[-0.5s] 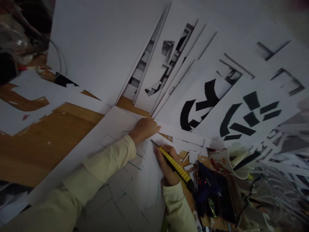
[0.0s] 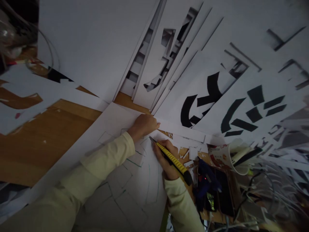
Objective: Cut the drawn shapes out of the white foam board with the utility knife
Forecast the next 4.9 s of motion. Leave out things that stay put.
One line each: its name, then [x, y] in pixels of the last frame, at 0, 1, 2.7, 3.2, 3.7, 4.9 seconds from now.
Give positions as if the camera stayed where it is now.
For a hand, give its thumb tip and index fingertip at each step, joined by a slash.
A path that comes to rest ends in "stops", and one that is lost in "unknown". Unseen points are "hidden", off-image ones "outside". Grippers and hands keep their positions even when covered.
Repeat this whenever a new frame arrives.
yellow and black utility knife: [172, 159] [178, 160] [185, 185] [187, 192] [186, 194] [189, 180]
white foam board with drawn outlines: [119, 177] [120, 178] [119, 180] [119, 181] [119, 176] [118, 169]
left hand: [159, 124]/[151, 124] [159, 124]/[151, 125] [158, 123]/[152, 125] [158, 124]/[152, 125] [160, 125]/[150, 126] [176, 143]/[162, 138]
right hand: [154, 144]/[156, 147] [159, 149]/[162, 155] [162, 163]/[167, 173] [164, 168]/[167, 175] [162, 174]/[167, 172] [178, 158]/[173, 176]

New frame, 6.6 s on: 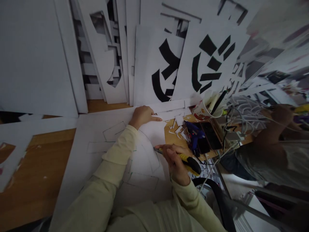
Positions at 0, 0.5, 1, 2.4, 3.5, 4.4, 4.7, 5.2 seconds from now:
yellow and black utility knife: [182, 158] hidden hidden [193, 146] [185, 144] [188, 149] [189, 151] [191, 153]
white foam board with drawn outlines: [122, 166] [122, 166] [122, 166] [124, 155] [122, 156] stops
left hand: [162, 121]/[152, 120] [162, 121]/[151, 120] [162, 120]/[151, 119] [151, 102]/[141, 110] [149, 106]/[145, 108] stops

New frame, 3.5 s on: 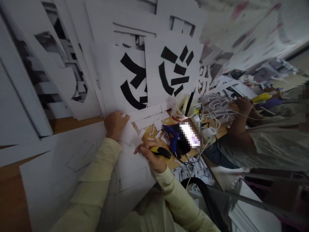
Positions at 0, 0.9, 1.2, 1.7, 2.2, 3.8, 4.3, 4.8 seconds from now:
yellow and black utility knife: [157, 151] [160, 155] [162, 157] [163, 159] [164, 158] hidden [161, 156] [236, 160]
right hand: [140, 148]/[146, 158] [145, 150]/[151, 163] [146, 152]/[153, 165] [147, 156]/[155, 166] [147, 157]/[156, 169] unknown

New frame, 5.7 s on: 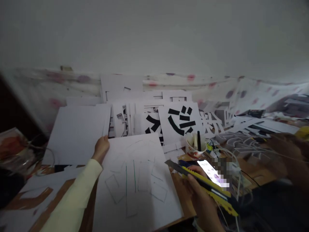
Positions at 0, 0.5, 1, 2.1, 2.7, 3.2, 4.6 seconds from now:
yellow and black utility knife: [204, 184] [164, 164] [155, 170] [153, 173] [152, 173] stops
white foam board with drawn outlines: [135, 184] [130, 214] [129, 207] [128, 212] [127, 213] [128, 213] [129, 214]
left hand: [106, 136]/[108, 141] [122, 155]/[122, 158] [138, 155]/[135, 161] [134, 156]/[134, 160] [134, 156]/[134, 160] [134, 156]/[134, 160] [134, 155]/[134, 157]
right hand: [188, 174]/[188, 170] [155, 157]/[154, 156] [143, 162]/[146, 166] [141, 165]/[143, 168] [141, 166]/[143, 168] [141, 166]/[143, 168] [141, 168]/[142, 171]

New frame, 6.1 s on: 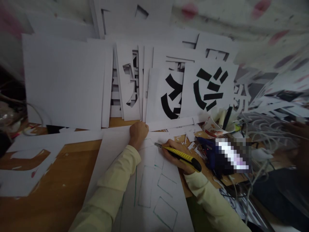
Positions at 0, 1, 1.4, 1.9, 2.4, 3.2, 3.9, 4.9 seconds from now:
yellow and black utility knife: [180, 155] [171, 152] stops
right hand: [163, 148]/[164, 150] [158, 141]/[158, 143] stops

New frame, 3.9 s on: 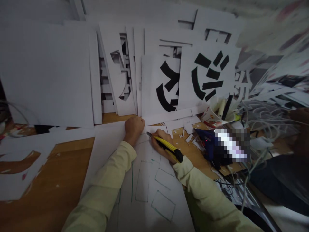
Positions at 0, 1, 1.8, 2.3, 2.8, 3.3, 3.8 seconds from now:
yellow and black utility knife: [166, 145] [168, 145] [165, 131] [166, 131] [169, 133] stops

